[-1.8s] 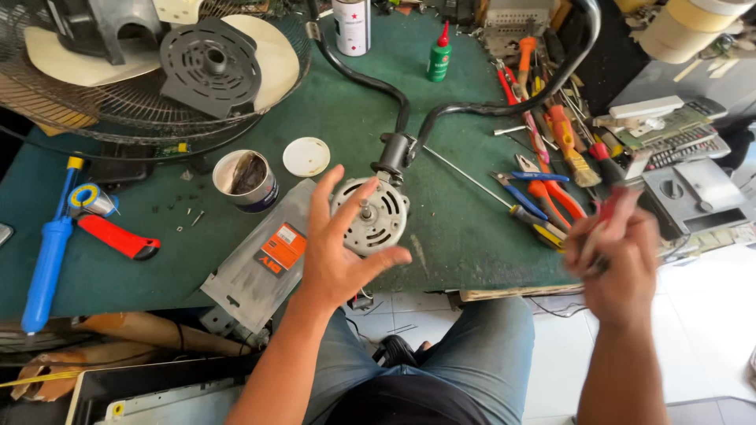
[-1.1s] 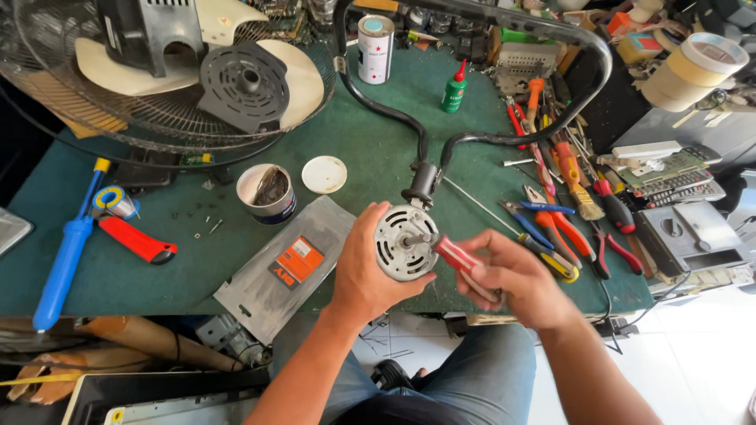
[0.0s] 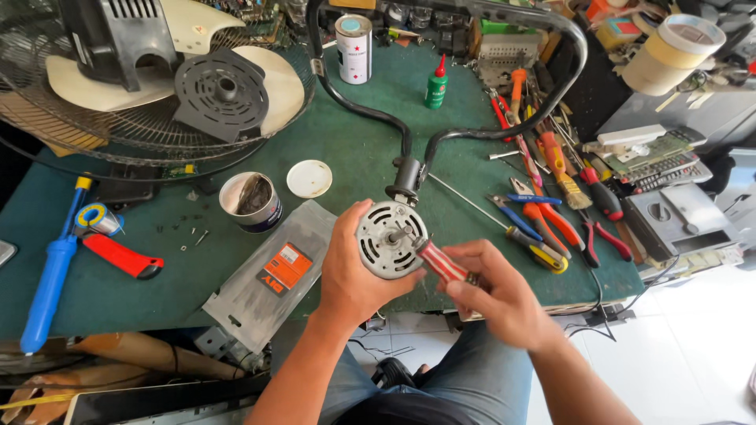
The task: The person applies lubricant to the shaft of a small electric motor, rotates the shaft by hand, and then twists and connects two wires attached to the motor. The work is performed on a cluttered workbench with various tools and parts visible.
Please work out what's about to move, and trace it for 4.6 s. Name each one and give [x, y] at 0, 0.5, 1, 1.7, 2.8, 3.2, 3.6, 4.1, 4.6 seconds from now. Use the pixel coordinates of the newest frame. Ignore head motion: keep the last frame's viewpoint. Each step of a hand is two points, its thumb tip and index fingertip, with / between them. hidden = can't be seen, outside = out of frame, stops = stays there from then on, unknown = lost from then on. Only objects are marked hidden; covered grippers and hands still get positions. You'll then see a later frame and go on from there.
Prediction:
silver electric fan motor: [391, 240] [391, 241] [392, 245] [395, 254] [392, 250] stops
stars-and-stripes handled screwdriver: [442, 262] [505, 263] [499, 219] [522, 212] stops
left hand: [422, 271]/[365, 205] [423, 272]/[364, 207] [420, 271]/[373, 212] [420, 276]/[383, 222] [420, 277]/[371, 220] [423, 276]/[366, 219] [424, 276]/[368, 219] [424, 274]/[364, 213] [421, 278]/[358, 213]
right hand: [452, 286]/[445, 257] [489, 280]/[489, 248] [490, 233]/[495, 206] [408, 257]/[441, 263] [407, 250]/[416, 256] [387, 239]/[435, 240] [383, 239]/[431, 233] [392, 231]/[412, 244] [381, 248]/[374, 232]

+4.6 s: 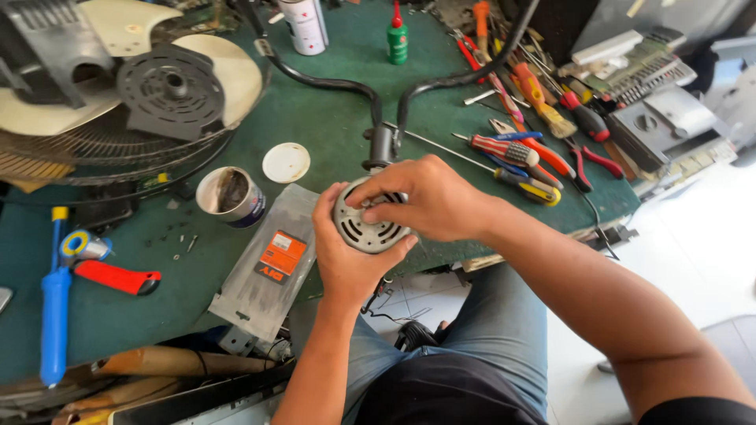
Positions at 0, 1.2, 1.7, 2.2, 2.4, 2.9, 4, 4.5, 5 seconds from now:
silver electric fan motor: [372, 218] [375, 217] [359, 220] [354, 218] [351, 217] [354, 223] [344, 225] stops
green oil bottle with red nozzle: [397, 41] [397, 41] [397, 41] [361, 69] [360, 67] [415, 85] [386, 182] stops
left hand: [411, 238]/[334, 186] [411, 236]/[359, 200] [398, 243]/[334, 201] [388, 240]/[326, 201] [386, 240]/[324, 201] [389, 248]/[323, 207] [381, 250]/[310, 210] stops
right hand: [361, 216]/[351, 201] [401, 82]/[410, 76] [392, 44]/[398, 42] [353, 77]/[373, 51] [358, 75]/[368, 61] [428, 103]/[416, 68] [394, 194]/[371, 169] stops

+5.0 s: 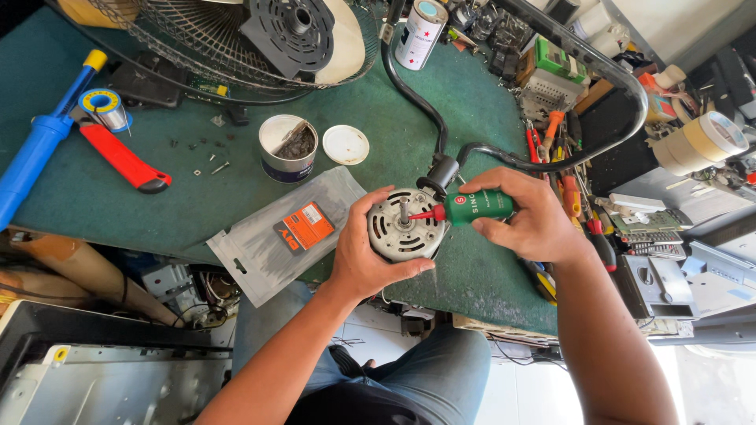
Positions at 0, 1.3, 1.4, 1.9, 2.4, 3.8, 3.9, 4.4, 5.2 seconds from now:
silver electric fan motor: [405, 226] [407, 227] [407, 227] [407, 226] [411, 226] [427, 243] [432, 246] [437, 252] [445, 255]
green oil bottle with red nozzle: [472, 207] [470, 200] [470, 200] [472, 200] [490, 185] [495, 124] stops
left hand: [429, 265]/[380, 196] [433, 267]/[385, 197] [433, 267]/[385, 197] [433, 267]/[385, 197] [433, 266]/[385, 196] [453, 280]/[408, 209] [457, 280]/[412, 212] [461, 287]/[418, 217] [464, 288]/[439, 225]
right hand: [470, 221]/[464, 190] [471, 213]/[458, 180] [471, 215]/[457, 181] [472, 214]/[456, 181] [499, 198]/[495, 164] [437, 236]/[461, 227] [435, 232]/[488, 238] [448, 241]/[482, 244] [480, 257]/[488, 235]

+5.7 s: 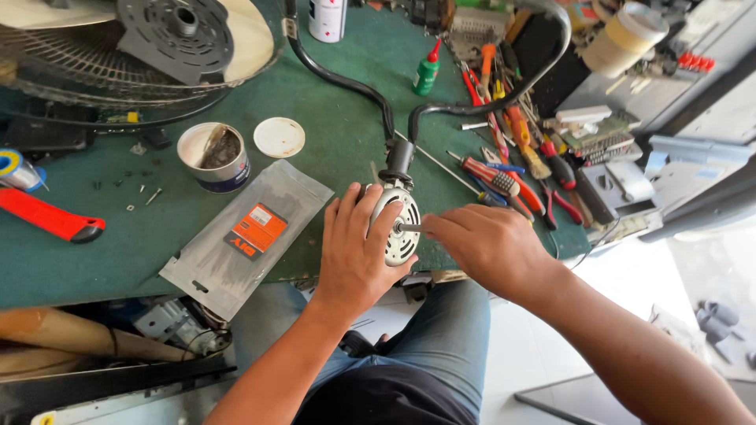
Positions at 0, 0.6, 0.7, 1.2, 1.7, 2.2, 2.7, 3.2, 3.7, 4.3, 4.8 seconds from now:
left hand: [408, 251]/[401, 203] [424, 245]/[399, 200] [426, 244]/[400, 201] [424, 247]/[396, 200] [423, 248]/[387, 196] [426, 250]/[385, 196] [426, 250]/[386, 198] [421, 248]/[383, 196] [421, 247]/[380, 195] stops
right hand: [433, 235]/[422, 224] [420, 220]/[460, 231] [415, 232]/[448, 222] [420, 225]/[440, 235] [425, 223]/[440, 234] [418, 214]/[441, 229] [410, 222]/[437, 229] [417, 227]/[435, 232] [420, 226]/[438, 235] [407, 210]/[444, 231] [405, 245]/[439, 224]

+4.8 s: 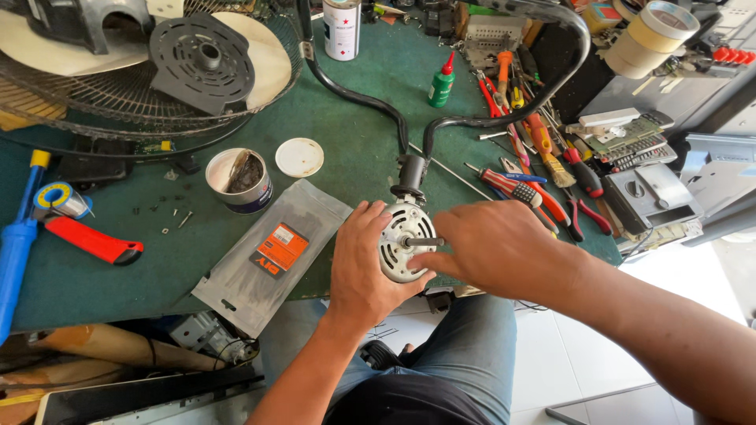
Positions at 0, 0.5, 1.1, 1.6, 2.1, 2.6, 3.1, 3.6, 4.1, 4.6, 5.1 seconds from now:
silver electric fan motor: [404, 241] [401, 241] [398, 242] [396, 242] [396, 241] [396, 241] [394, 242] stops
left hand: [431, 262]/[387, 214] [429, 262]/[384, 214] [427, 263]/[383, 213] [424, 263]/[378, 213] [424, 265]/[377, 212] [424, 264]/[378, 212] [424, 263]/[376, 211] [422, 263]/[372, 211] stops
right hand: [419, 263]/[453, 240] [424, 246]/[453, 245] [419, 244]/[429, 246] [415, 242]/[447, 228] [416, 242]/[438, 246] [421, 243]/[428, 247] [408, 246]/[421, 249] [406, 245]/[440, 238] [408, 239]/[418, 240] [402, 244]/[408, 247] [395, 235]/[436, 237]

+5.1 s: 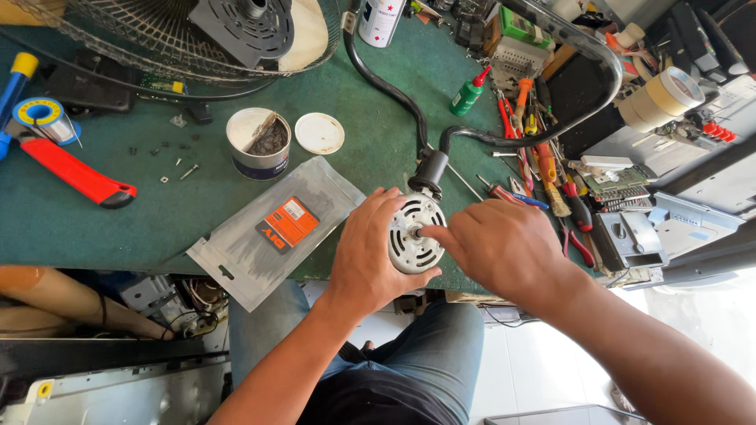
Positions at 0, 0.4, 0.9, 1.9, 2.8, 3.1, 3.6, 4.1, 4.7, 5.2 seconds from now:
silver electric fan motor: [416, 234] [416, 234] [415, 233] [413, 232] [407, 228] [393, 215] [401, 211] [400, 198] [399, 192] [399, 192]
left hand: [438, 261]/[402, 201] [437, 261]/[401, 199] [436, 262]/[401, 199] [435, 261]/[397, 197] [435, 265]/[388, 194] [381, 213]/[350, 182] [400, 219]/[371, 184] [418, 250]/[358, 179] [420, 255]/[373, 183] [358, 154]/[345, 165]
right hand: [433, 230]/[471, 240] [426, 243]/[464, 236] [430, 235]/[469, 242] [430, 229]/[463, 239] [457, 236]/[458, 199] [488, 229]/[491, 211] [470, 249]/[475, 236] [466, 233]/[474, 223] [458, 221]/[464, 217] [454, 221]/[459, 218]

